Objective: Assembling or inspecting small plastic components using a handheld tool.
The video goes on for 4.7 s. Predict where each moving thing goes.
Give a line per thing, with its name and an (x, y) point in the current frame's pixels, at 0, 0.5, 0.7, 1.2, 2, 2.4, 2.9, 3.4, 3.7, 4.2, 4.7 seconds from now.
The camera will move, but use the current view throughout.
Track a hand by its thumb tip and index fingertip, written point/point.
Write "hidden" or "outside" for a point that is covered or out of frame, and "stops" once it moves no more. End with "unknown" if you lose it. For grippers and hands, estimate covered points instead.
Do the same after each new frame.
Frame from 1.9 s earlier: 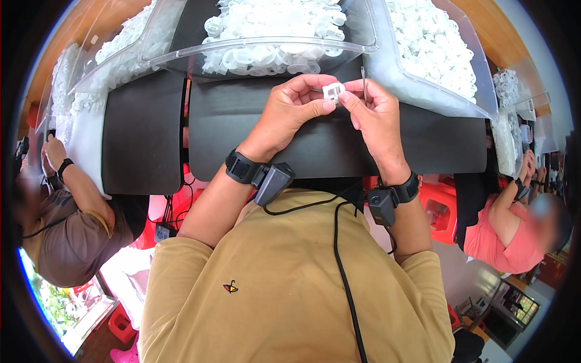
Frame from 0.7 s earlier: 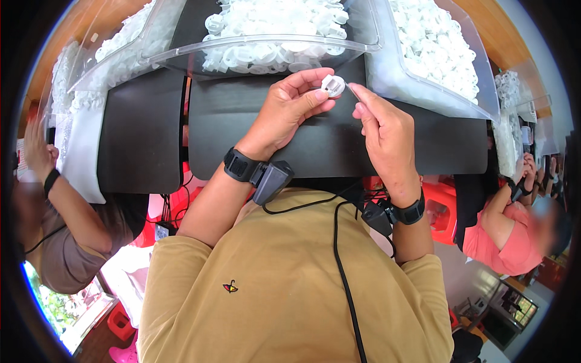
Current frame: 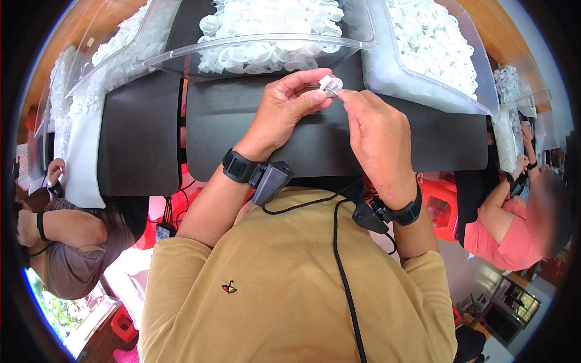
thin metal hand tool: (338, 95) (348, 87) (358, 88) (337, 93) hidden hidden hidden (421, 57) (429, 57) (452, 51) hidden
small round white plastic part: (330, 85) (327, 86) (325, 86) (330, 86) (332, 87) (334, 87) (366, 105) hidden hidden hidden hidden
left hand: (324, 93)/(327, 73) (320, 89)/(325, 72) (318, 86)/(328, 70) (319, 90)/(327, 70) (324, 95)/(328, 75) (327, 98)/(330, 77) (332, 105)/(342, 86) (326, 96)/(336, 98) (322, 89)/(334, 95) (330, 99)/(338, 97) (327, 98)/(338, 86)
right hand: (355, 109)/(349, 99) (368, 101)/(360, 92) (372, 103)/(362, 85) (365, 116)/(347, 92) (362, 119)/(348, 97) (360, 115)/(346, 98) (353, 114)/(362, 88) (420, 65)/(419, 52) (425, 68)/(426, 57) (444, 56)/(443, 44) (338, 108)/(339, 88)

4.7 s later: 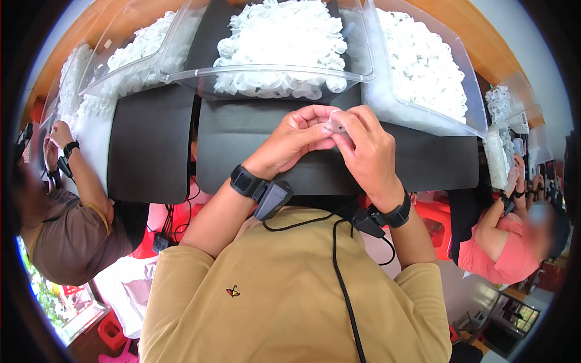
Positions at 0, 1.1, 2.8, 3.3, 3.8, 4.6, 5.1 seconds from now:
thin metal hand tool: hidden (358, 113) (347, 127) (351, 129) (348, 121) stops
small round white plastic part: (337, 123) (329, 113) (328, 108) stops
left hand: (328, 124)/(338, 112) (323, 121)/(325, 99) (325, 119)/(326, 101) (315, 108)/(320, 97) unknown
right hand: (337, 132)/(338, 115) (336, 112)/(341, 110) (334, 110)/(333, 116) (343, 133)/(335, 122) (353, 131)/(344, 112) (349, 127)/(340, 109) (355, 128)/(343, 110)

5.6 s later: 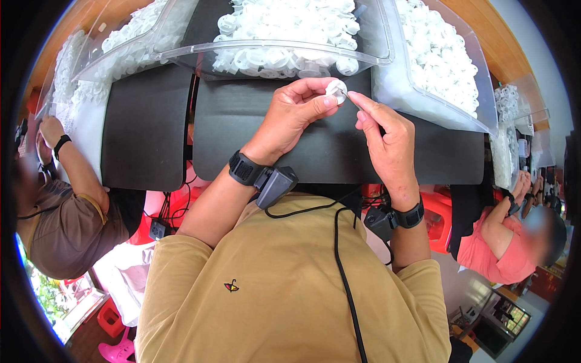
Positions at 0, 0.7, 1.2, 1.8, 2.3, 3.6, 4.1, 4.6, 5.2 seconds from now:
thin metal hand tool: (357, 100) (356, 95) (349, 96) (352, 98) (348, 97) (347, 105) (350, 98) (371, 97) (351, 99)

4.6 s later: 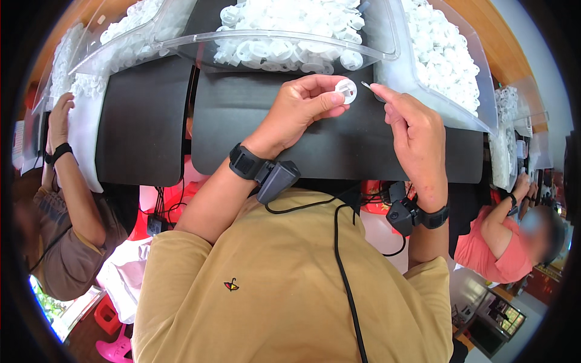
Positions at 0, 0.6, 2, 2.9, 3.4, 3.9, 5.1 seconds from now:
thin metal hand tool: (375, 93) (355, 94) (353, 95) (353, 102) (360, 99) (360, 102) (358, 106)
small round white plastic part: (345, 91) (343, 90) (342, 91) (345, 96) (348, 99) hidden (349, 106)
right hand: (392, 111)/(376, 90) (377, 118)/(362, 96) (377, 122)/(361, 98) (380, 124)/(363, 107) (391, 117)/(373, 101) (391, 118)/(372, 103) (389, 119)/(373, 109)

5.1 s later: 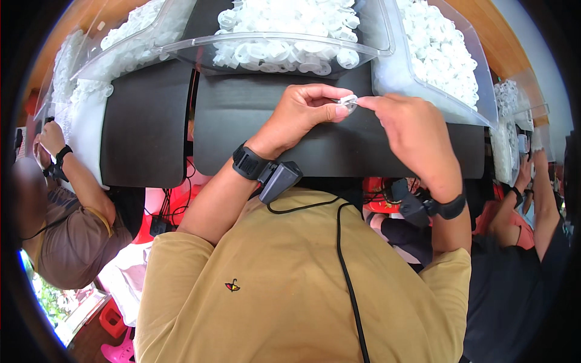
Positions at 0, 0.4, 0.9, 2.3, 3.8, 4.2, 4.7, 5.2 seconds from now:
thin metal hand tool: (356, 103) (363, 95) (361, 97) (354, 96) (354, 98) (350, 98) (344, 103) (367, 110)
small round white plastic part: (348, 103) (350, 102) (345, 90) (343, 89) hidden (341, 91) (337, 93) (335, 95)
left hand: (344, 110)/(348, 95) (348, 110)/(353, 93) (342, 101)/(345, 81) (340, 103)/(341, 81) unknown
right hand: (387, 115)/(371, 105) (357, 105)/(356, 94) (378, 115)/(369, 94) (381, 123)/(364, 94) (379, 122)/(366, 98) (374, 122)/(363, 101) (369, 122)/(366, 115) (370, 125)/(366, 104)

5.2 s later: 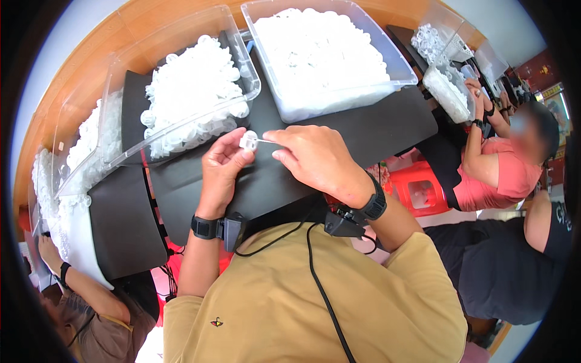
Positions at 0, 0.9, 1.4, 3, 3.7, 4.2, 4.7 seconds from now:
thin metal hand tool: (273, 142) (332, 47) (324, 25) (325, 328) (278, 151) (272, 125) (273, 126)
small round white plastic part: hidden hidden hidden (233, 146) (247, 140) (252, 139) (250, 134)
left hand: (251, 152)/(245, 129) (248, 147)/(254, 130) (247, 148)/(252, 131) (229, 146)/(230, 130) (245, 144)/(247, 131) stops
right hand: (281, 153)/(271, 137) (342, 52)/(331, 46) (326, 38)/(327, 33) outside/(87, 339) (259, 143)/(256, 136) (259, 141)/(260, 132) (257, 132)/(257, 132)

